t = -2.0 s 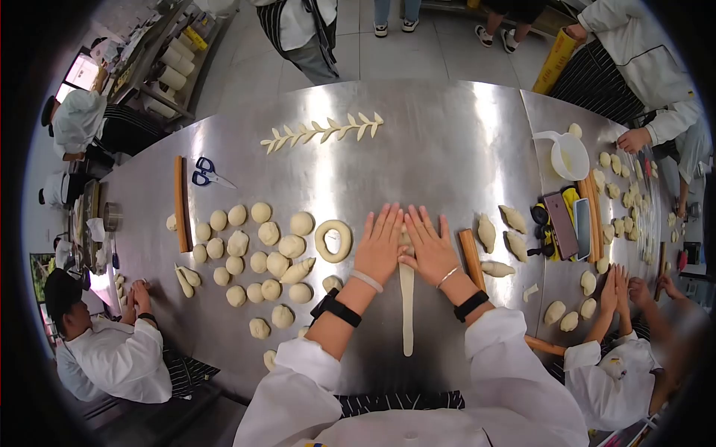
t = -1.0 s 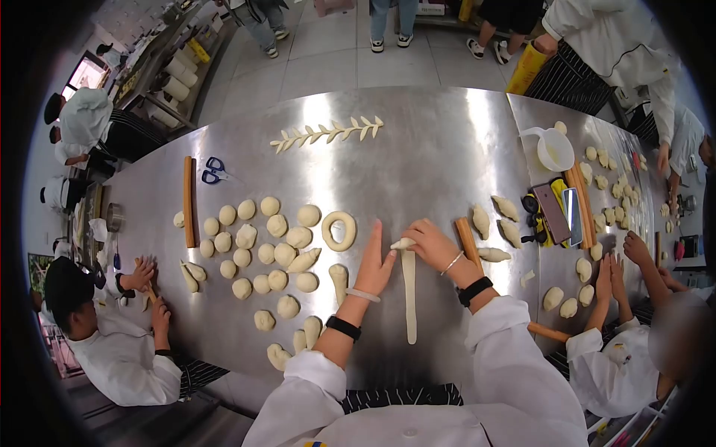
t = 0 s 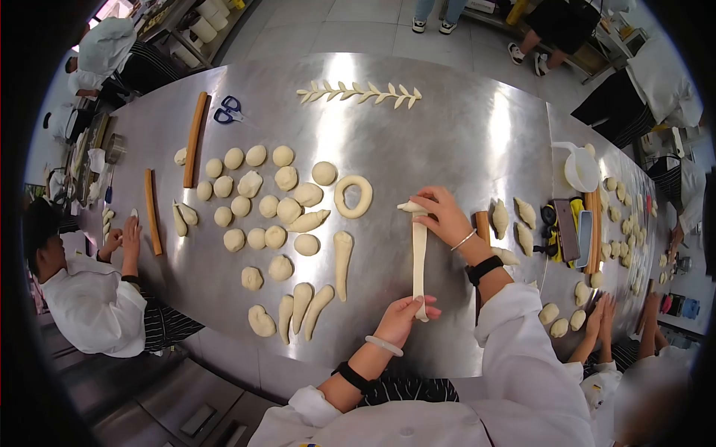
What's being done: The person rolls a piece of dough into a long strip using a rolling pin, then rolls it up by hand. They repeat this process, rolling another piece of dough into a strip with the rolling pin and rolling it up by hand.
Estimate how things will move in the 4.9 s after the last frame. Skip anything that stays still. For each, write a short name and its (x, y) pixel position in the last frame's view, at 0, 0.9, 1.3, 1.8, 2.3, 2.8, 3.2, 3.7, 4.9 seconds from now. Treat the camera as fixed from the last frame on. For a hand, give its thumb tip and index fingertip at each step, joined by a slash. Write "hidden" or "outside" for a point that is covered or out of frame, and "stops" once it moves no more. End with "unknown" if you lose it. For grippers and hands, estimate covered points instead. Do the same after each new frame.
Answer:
pale dough piece: (420, 248) (419, 258) (418, 266) (418, 271) (416, 275) (416, 281) (416, 289) (414, 295) (413, 311)
left hand: (421, 297)/(434, 300) (423, 299)/(436, 304) (422, 304)/(435, 308) (422, 309)/(431, 314) (421, 309)/(430, 319) (425, 319)/(434, 326) (426, 328)/(434, 335) (425, 330)/(433, 338) (429, 339)/(435, 345)
right hand: (418, 216)/(417, 202) (422, 229)/(418, 218) (420, 250)/(419, 234) (423, 254)/(422, 241) (417, 271)/(420, 256) (422, 276)/(421, 262) (421, 293)/(422, 278) (425, 294)/(417, 280) (423, 312)/(416, 300)

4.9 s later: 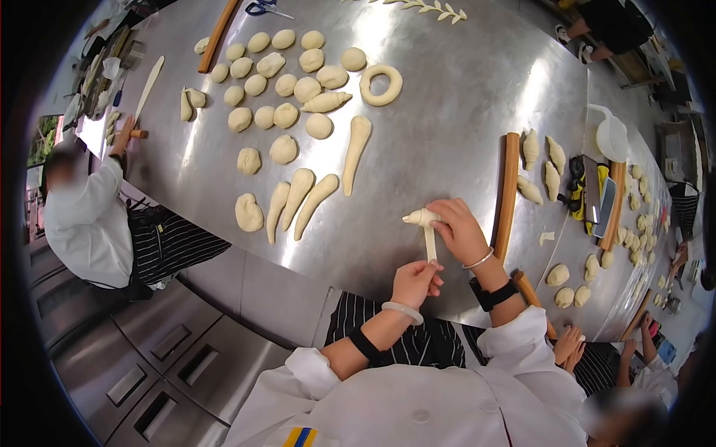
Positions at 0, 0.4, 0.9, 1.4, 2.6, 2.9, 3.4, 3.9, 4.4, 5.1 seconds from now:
pale dough piece: (425, 221) (424, 230) (424, 237) (422, 243) (418, 255) (417, 258) (416, 264) (416, 269) (416, 267) (490, 249)
left hand: (436, 260)/(441, 271) (433, 262)/(438, 272) (429, 264)/(437, 272) (430, 266)/(437, 275) (425, 273)/(431, 278) (425, 274)/(431, 280) (421, 277)/(429, 278) (420, 281)/(429, 281) (376, 315)/(386, 309) (482, 259)/(485, 232)
right hand: (437, 224)/(432, 208) (435, 236)/(432, 222) (437, 240)/(431, 222) (435, 252)/(430, 238) (434, 265)/(428, 250) (433, 270)/(427, 258) (434, 275)/(427, 265) (432, 282)/(426, 269) (421, 277)/(424, 265) (505, 266)/(506, 249)

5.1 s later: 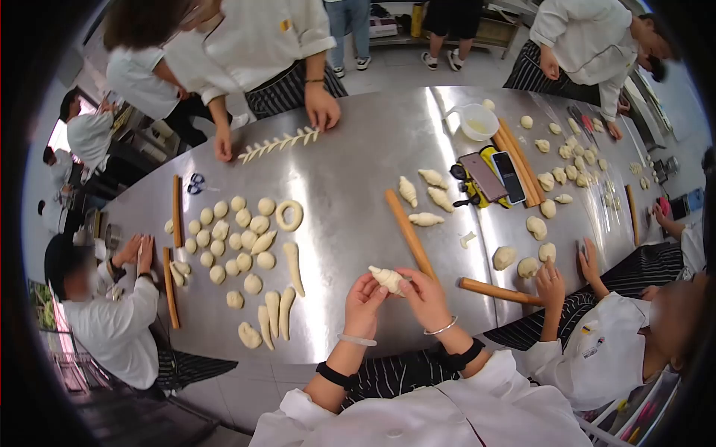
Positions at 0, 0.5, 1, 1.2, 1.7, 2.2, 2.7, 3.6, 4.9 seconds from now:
pale dough piece: (387, 279) (459, 217) (461, 206) stops
wooden rolling pin: (411, 237) (411, 237) (411, 240) (411, 245) (415, 318) (410, 312) (411, 304) (361, 248) (379, 241)
tapered pale dough piece: (285, 310) (285, 310) (286, 302) (291, 301) (330, 300) (352, 268) (355, 275) (354, 267) (354, 267)
left hand: (385, 288)/(380, 271) (411, 243)/(408, 230) (285, 301)/(277, 291) (293, 307)/(284, 293) (320, 288)/(309, 274) (357, 301)/(344, 276) (371, 239)/(360, 210) (336, 231)/(329, 209) (395, 213)/(386, 188)
right hand: (399, 283)/(398, 272) (456, 228)/(464, 215) (421, 262)/(426, 245) (412, 270)/(421, 255) (414, 341)/(421, 328) (413, 335)/(420, 322) (408, 328)/(416, 319) (363, 246)/(366, 219) (395, 274)/(402, 253)

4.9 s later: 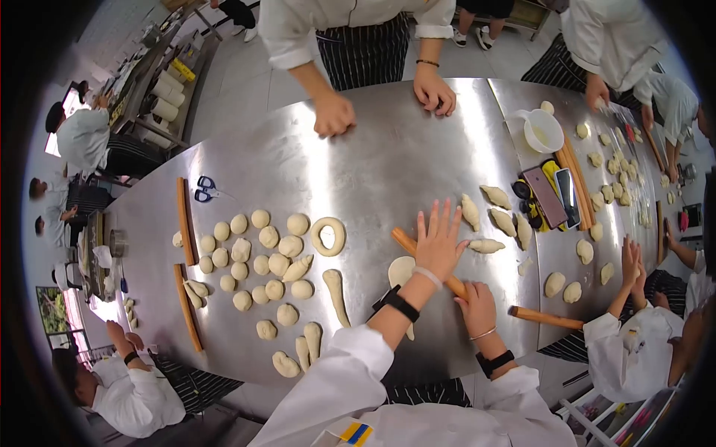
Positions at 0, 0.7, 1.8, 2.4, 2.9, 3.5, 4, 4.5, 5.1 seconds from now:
wooden rolling pin: (439, 272) (384, 290) (413, 285) (420, 304) (426, 310) (422, 284) (424, 301) (425, 330) (432, 334)
left hand: (462, 244)/(453, 213) (380, 306)/(360, 290) (407, 325)/(395, 322) (405, 321)/(416, 328) (414, 337)/(423, 336) (412, 340)/(422, 340) (415, 345)/(423, 344) (411, 353)/(420, 355) (413, 358)/(422, 362)
right hand: (452, 305)/(462, 283) (382, 272)/(370, 245) (421, 295)/(418, 277) (397, 320)/(391, 295) (406, 322)/(409, 298) (404, 287)/(403, 264) (385, 314)/(388, 281) (401, 346)/(399, 319) (407, 327)/(412, 304)

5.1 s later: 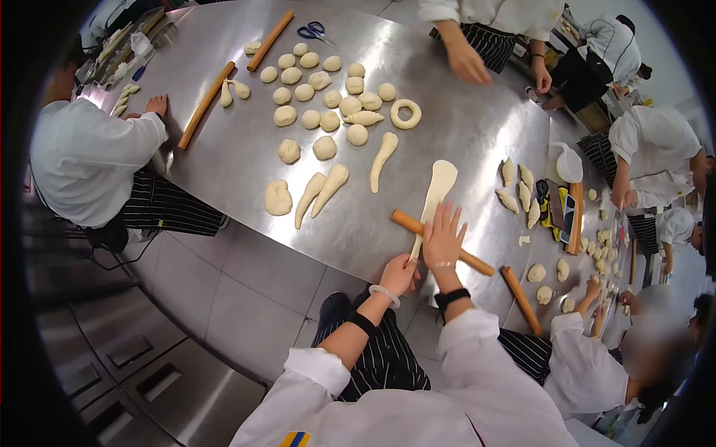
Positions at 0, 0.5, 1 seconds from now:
wooden rolling pin: (443, 242) (436, 267) (438, 261)
tapered pale dough piece: (432, 205) (430, 213) (427, 219)
left hand: (415, 257)/(418, 268) (405, 273)/(408, 285) (399, 284)/(402, 296)
right hand: (425, 223)/(442, 203) (407, 266)/(420, 241) (411, 266)/(426, 240)

